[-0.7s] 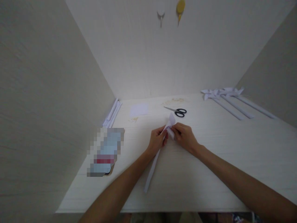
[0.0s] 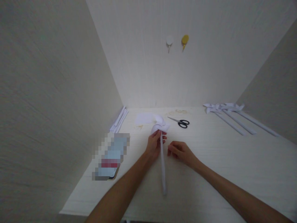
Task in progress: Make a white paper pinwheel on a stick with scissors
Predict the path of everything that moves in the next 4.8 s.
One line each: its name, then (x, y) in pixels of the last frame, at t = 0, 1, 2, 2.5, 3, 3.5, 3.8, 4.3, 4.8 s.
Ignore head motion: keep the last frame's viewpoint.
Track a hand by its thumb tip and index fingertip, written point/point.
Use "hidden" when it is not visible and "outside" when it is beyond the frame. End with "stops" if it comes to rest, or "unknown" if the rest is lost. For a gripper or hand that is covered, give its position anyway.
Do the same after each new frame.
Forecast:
white paper pinwheel on a stick: (162, 150) (164, 130) (164, 119) (170, 121) (173, 122) (171, 123) (167, 124) (214, 84) (262, 112)
left hand: (163, 131)/(163, 134) (169, 134)/(172, 137) (173, 138)/(174, 142) (179, 143)/(178, 148) (185, 151)/(184, 153) (181, 154)/(183, 156) (179, 153)/(181, 156) (180, 149)/(180, 152) (180, 149)/(180, 151)
right hand: (168, 145)/(170, 154) (167, 146)/(167, 151) (169, 144)/(169, 145) (174, 141)/(176, 139) (176, 138)/(177, 141) (174, 140)/(176, 140) (172, 141)/(172, 142) (225, 100)/(225, 104) (284, 127)/(288, 131)

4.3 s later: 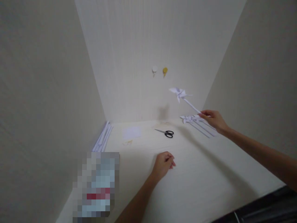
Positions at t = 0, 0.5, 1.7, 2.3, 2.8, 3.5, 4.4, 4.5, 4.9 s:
white paper pinwheel on a stick: (188, 103) (217, 120) (217, 130) stops
right hand: (198, 114)/(198, 116) (230, 129)/(232, 132) (229, 139)/(230, 140) (228, 138)/(231, 140) (208, 118)/(208, 119) (166, 142)/(167, 148) stops

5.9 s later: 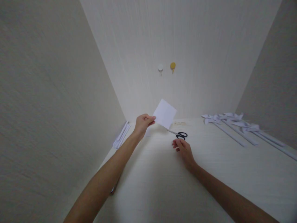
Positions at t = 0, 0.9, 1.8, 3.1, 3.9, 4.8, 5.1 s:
square white paper sheet: (165, 114) (167, 148) (160, 152) (167, 154) stops
left hand: (156, 117)/(151, 121) (156, 143)/(157, 146) (158, 145)/(158, 150) (166, 153)/(164, 161) (167, 154)/(164, 152) (165, 151)/(166, 150) (165, 151)/(166, 150)
right hand: (176, 139)/(173, 143) (171, 147)/(172, 149) (169, 158)/(168, 158) (174, 146)/(174, 150) (169, 150)/(171, 152) stops

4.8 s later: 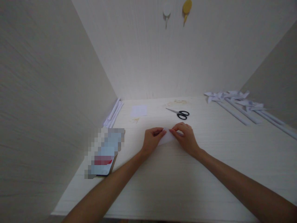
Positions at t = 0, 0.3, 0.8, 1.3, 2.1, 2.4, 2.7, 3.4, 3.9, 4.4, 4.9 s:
square white paper sheet: (168, 136) (168, 136) (167, 137) (172, 138) (173, 135) (173, 130) (172, 130) (167, 128) (168, 127) (168, 128) (176, 129)
left hand: (166, 131)/(166, 131) (166, 131)/(166, 130) (166, 131)/(167, 134) (168, 139)/(171, 134) (184, 160)/(176, 139) (178, 144)/(173, 128) (180, 144)/(172, 128) (166, 150)/(159, 132) (165, 149)/(159, 132) (165, 150)/(158, 132) (182, 145)/(175, 128)
right hand: (170, 130)/(172, 134) (170, 129)/(173, 134) (169, 131)/(171, 131) (173, 135)/(176, 137) (175, 131)/(177, 131) (170, 135)/(166, 130) (175, 142)/(170, 130) (176, 145)/(173, 131) (163, 145)/(159, 132) (185, 143)/(180, 130) (184, 142)/(180, 130)

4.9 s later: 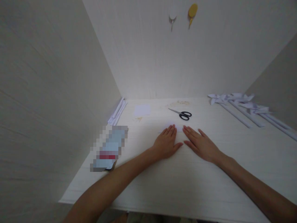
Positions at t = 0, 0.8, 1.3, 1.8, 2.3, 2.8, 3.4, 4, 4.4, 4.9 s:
square white paper sheet: (178, 129) (174, 133) (178, 135) (180, 137) (179, 138) (178, 137) (176, 136) (175, 136) (175, 133) (171, 123)
left hand: (183, 144)/(177, 128) (174, 148)/(171, 138) (174, 148)/(172, 133) (176, 155)/(178, 139) (175, 156)/(178, 140) (175, 158)/(179, 143) (174, 158)/(174, 139) (172, 153)/(172, 138) (168, 138)/(170, 141) (166, 129)/(166, 123)
right hand: (186, 142)/(182, 130) (186, 141)/(180, 137) (189, 146)/(183, 145) (189, 147)/(183, 147) (187, 145)/(182, 145) (185, 141)/(184, 143) (173, 132)/(174, 134) (175, 131)/(174, 130) (176, 128)/(177, 126) (177, 128)/(177, 132)

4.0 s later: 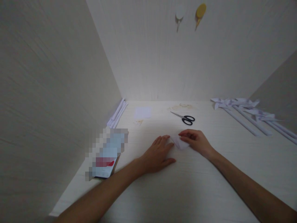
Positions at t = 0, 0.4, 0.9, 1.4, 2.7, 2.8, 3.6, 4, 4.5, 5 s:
square white paper sheet: (178, 142) (179, 139) (175, 129) (179, 133) (171, 140) (172, 142) (177, 147) (178, 147) (177, 145) (176, 146)
left hand: (175, 162)/(175, 145) (172, 146)/(174, 148) (169, 135)/(169, 128) (186, 150)/(175, 124) (166, 141)/(166, 122) (165, 143)/(171, 133) (172, 158)/(175, 151) (169, 156)/(177, 148) (170, 156)/(174, 149) (169, 157)/(173, 151)
right hand: (179, 137)/(178, 136) (181, 135)/(181, 132) (181, 135)/(180, 138) (179, 139)/(189, 144) (180, 147)/(173, 145) (181, 149)/(173, 147) (180, 140)/(184, 147) (181, 137)/(185, 145) (180, 136)/(183, 143) (180, 136)/(182, 142)

